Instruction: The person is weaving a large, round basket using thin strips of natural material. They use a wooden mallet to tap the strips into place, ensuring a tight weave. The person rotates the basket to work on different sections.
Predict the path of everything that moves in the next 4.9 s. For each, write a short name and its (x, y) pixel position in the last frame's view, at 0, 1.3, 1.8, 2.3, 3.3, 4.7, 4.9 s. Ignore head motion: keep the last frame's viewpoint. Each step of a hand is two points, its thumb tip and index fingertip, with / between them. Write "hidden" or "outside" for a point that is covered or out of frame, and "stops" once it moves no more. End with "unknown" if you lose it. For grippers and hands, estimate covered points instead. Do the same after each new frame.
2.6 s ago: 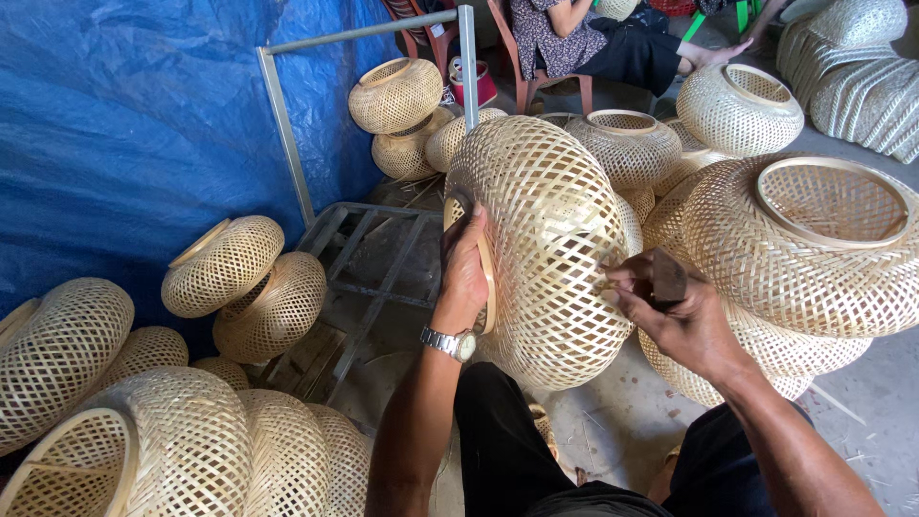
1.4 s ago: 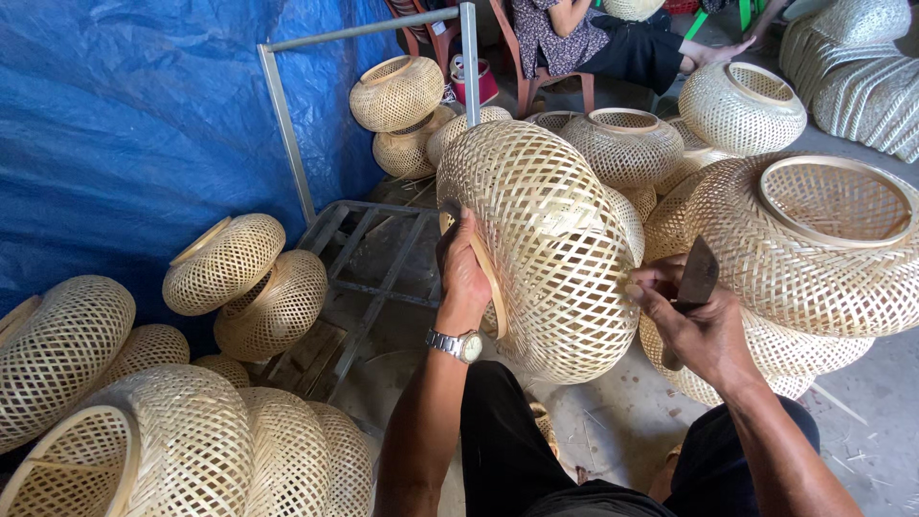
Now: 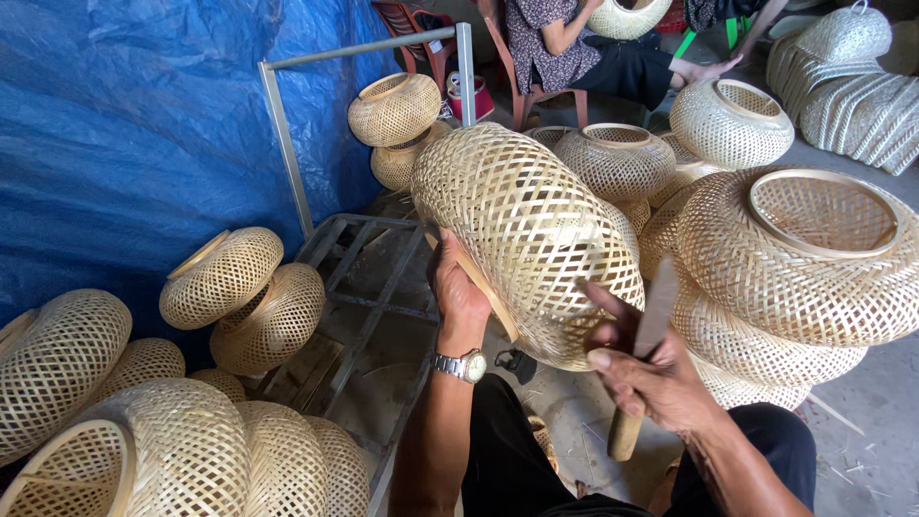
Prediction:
round woven bamboo basket: (526, 244) (521, 228) (523, 232) (534, 248) (558, 276) stops
knife with wooden handle: (643, 352) (646, 359) (650, 345) (686, 280) (628, 305) (632, 318) (630, 318)
left hand: (442, 234)/(466, 213) (434, 239)/(460, 214) (433, 239)/(454, 215) (441, 230)/(466, 214) (470, 230)/(487, 221) (479, 225)/(496, 218) (479, 226)/(497, 219)
right hand: (601, 357)/(593, 293) (616, 355)/(603, 270) (622, 343)/(605, 269) (627, 301)/(624, 275) (609, 360)/(583, 304) (608, 367)/(588, 310) (608, 367)/(590, 315)

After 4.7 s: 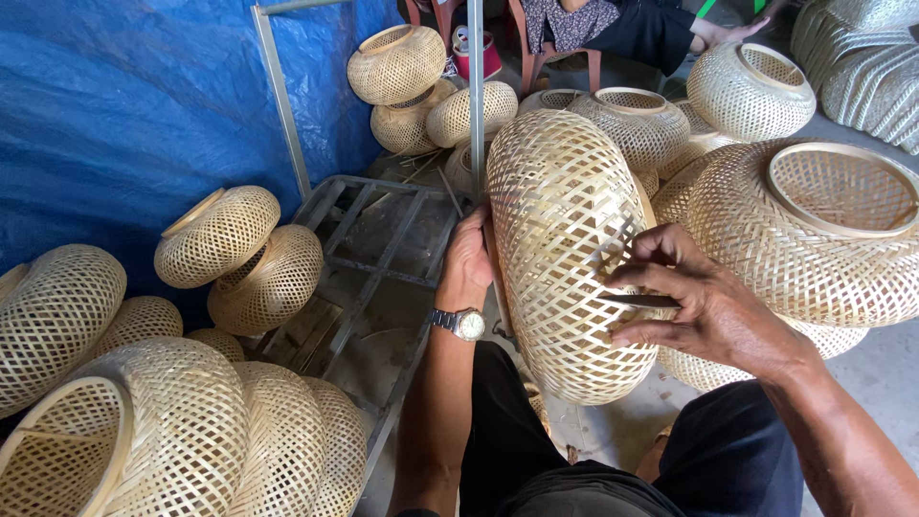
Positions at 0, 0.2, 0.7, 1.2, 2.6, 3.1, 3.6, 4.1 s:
round woven bamboo basket: (572, 256) (570, 255) (560, 239) (564, 246) (575, 265) (575, 262) (541, 246) (487, 247)
knife with wooden handle: (649, 302) (645, 302) (701, 303) (695, 314) (665, 300) (683, 298) (692, 295) (628, 294)
left hand: (486, 200)/(504, 193) (486, 201)/(505, 194) (473, 207)/(494, 194) (479, 209)/(503, 198) (516, 201)/(537, 201) (518, 199)/(537, 199) (505, 203)/(506, 194) (480, 229)/(473, 209)
right hand: (620, 350)/(603, 292) (620, 350)/(604, 297) (628, 312)/(632, 297) (634, 310)/(634, 293) (640, 319)/(622, 281) (642, 315)/(628, 285) (638, 295)/(643, 269) (572, 301)/(600, 248)

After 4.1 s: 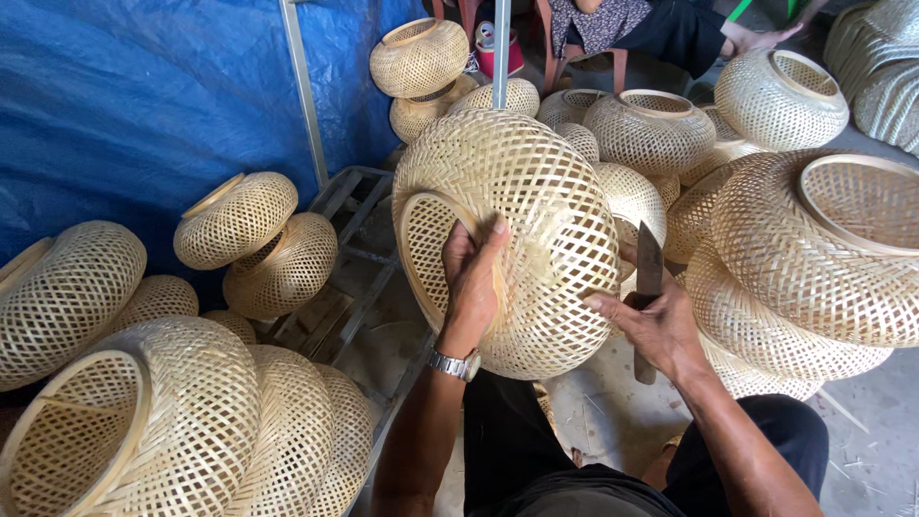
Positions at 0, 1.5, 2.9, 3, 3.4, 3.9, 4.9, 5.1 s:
round woven bamboo basket: (507, 244) (515, 259) (477, 231) (474, 229) (473, 222) (470, 225) (480, 233) (482, 240)
knife with wooden handle: (648, 299) (624, 291) (672, 286) (665, 293) (720, 318) (664, 358) (646, 306) (711, 318)
left hand: (501, 225)/(495, 206) (553, 274)/(547, 240) (534, 238)/(516, 207) (534, 238)/(517, 206) (546, 241)/(531, 215) (536, 237)/(523, 215) (538, 242)/(522, 216) (513, 250)/(499, 221)
right hand: (590, 303)/(621, 251) (602, 331)/(588, 279) (668, 310)/(667, 266) (646, 319)/(651, 276) (607, 305)/(591, 238) (588, 345)/(572, 309) (592, 293)/(586, 249) (675, 249)/(691, 212)

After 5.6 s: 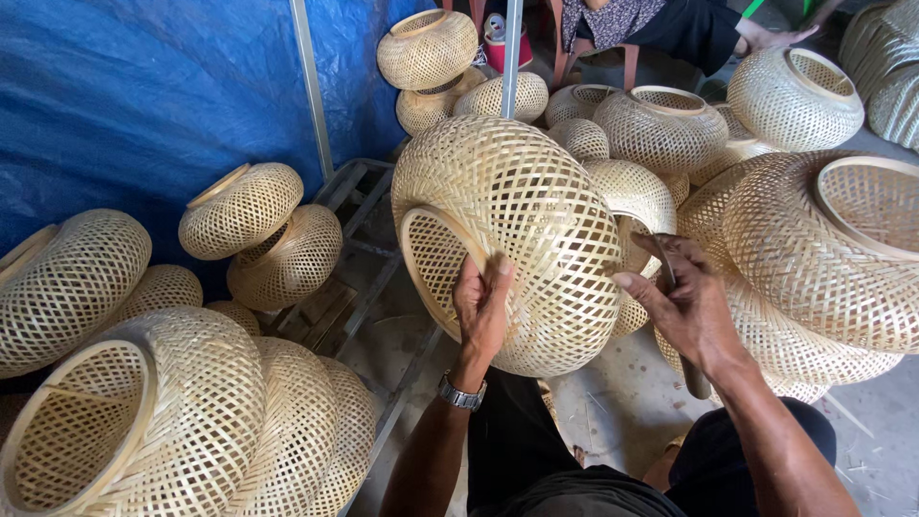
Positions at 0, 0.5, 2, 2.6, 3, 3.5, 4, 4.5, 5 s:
round woven bamboo basket: (507, 246) (505, 251) (528, 249) (530, 255) (511, 254) (507, 254) (511, 254) (534, 263) (546, 263)
knife with wooden handle: (679, 316) (644, 287) (693, 282) (666, 280) (653, 292) (642, 296) (637, 300) (698, 287) (670, 305)
left hand: (508, 265)/(503, 247) (524, 278)/(518, 260) (521, 277)/(522, 263) (526, 274)/(526, 255) (537, 267)/(533, 259) (540, 272)/(535, 255) (540, 277)/(534, 268) (501, 282)/(504, 262) (501, 285)/(506, 277)
right hand: (623, 285)/(635, 246) (612, 289)/(614, 266) (651, 286)/(649, 272) (624, 296)/(619, 272) (608, 299)/(602, 290) (618, 295)/(619, 274) (607, 303)/(616, 276) (683, 282)/(668, 245) (643, 315)/(624, 262)

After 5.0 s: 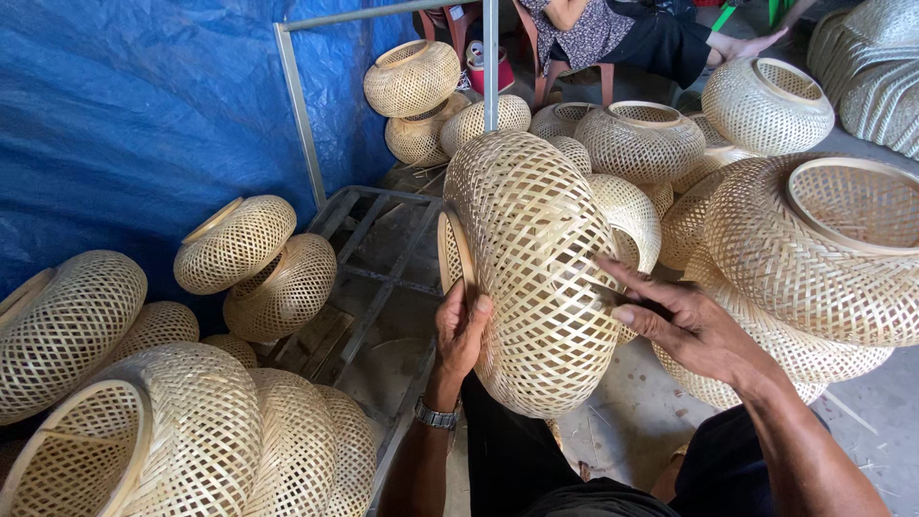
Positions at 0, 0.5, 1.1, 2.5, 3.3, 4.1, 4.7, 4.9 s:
round woven bamboo basket: (528, 273) (525, 273) (515, 264) (511, 274) (532, 275) (534, 279) (549, 296) (557, 309)
knife with wooden handle: (646, 306) (661, 297) (723, 332) (661, 380) (656, 299) (725, 326) (730, 310) (769, 314)
left hand: (485, 297)/(491, 289) (480, 298)/(486, 283) (487, 297)/(486, 269) (484, 292)/(486, 272) (480, 310)/(485, 287) (481, 311)/(488, 288) (492, 302)/(501, 291) (501, 300)/(510, 292)
right hand: (620, 318)/(600, 268) (633, 299)/(619, 277) (619, 324)/(610, 258) (595, 374)/(572, 335) (625, 305)/(608, 255) (627, 325)/(609, 271) (661, 318)/(603, 294) (693, 300)/(653, 279)

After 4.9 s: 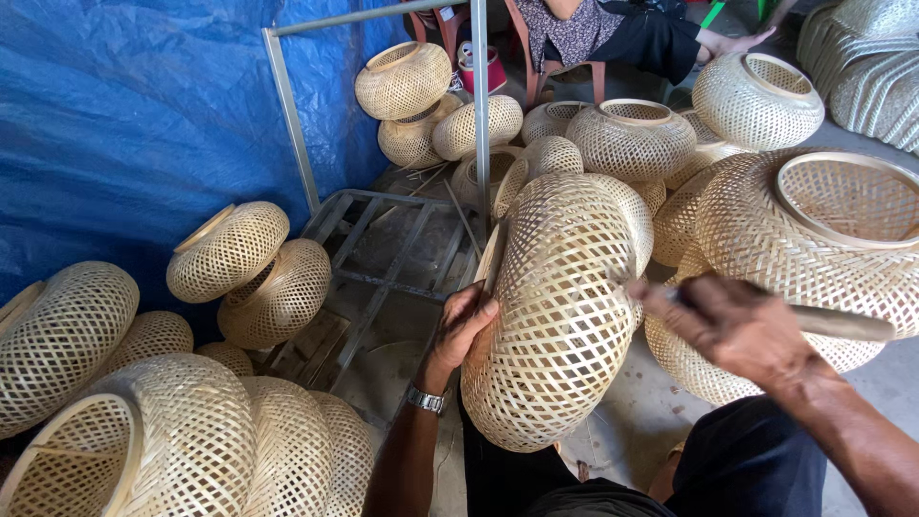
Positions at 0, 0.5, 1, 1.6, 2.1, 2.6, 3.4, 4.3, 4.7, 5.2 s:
round woven bamboo basket: (550, 312) (576, 261) (579, 252) (557, 245) (550, 239) (542, 241) (525, 236) (544, 253) stops
knife with wooden handle: (761, 313) (689, 391) (688, 342) (675, 321) (664, 318) (674, 315) (690, 323) (649, 322) (686, 329) (653, 315)
left hand: (494, 304)/(503, 296) (498, 300)/(503, 304) (465, 249)/(506, 243) (499, 253)/(509, 242) (507, 264)/(510, 242) (510, 275)/(510, 248) (522, 285)/(516, 262) (511, 280)/(515, 260) (514, 283)/(516, 261) (516, 286)/(516, 261)
right hand: (686, 300)/(645, 280) (671, 304)/(638, 302) (660, 310)/(645, 268) (618, 338)/(629, 297) (606, 335)/(619, 301) (623, 315)/(616, 298) (618, 320)/(610, 289) (617, 325)/(614, 300) (624, 323)/(624, 295) (622, 318)/(615, 300)

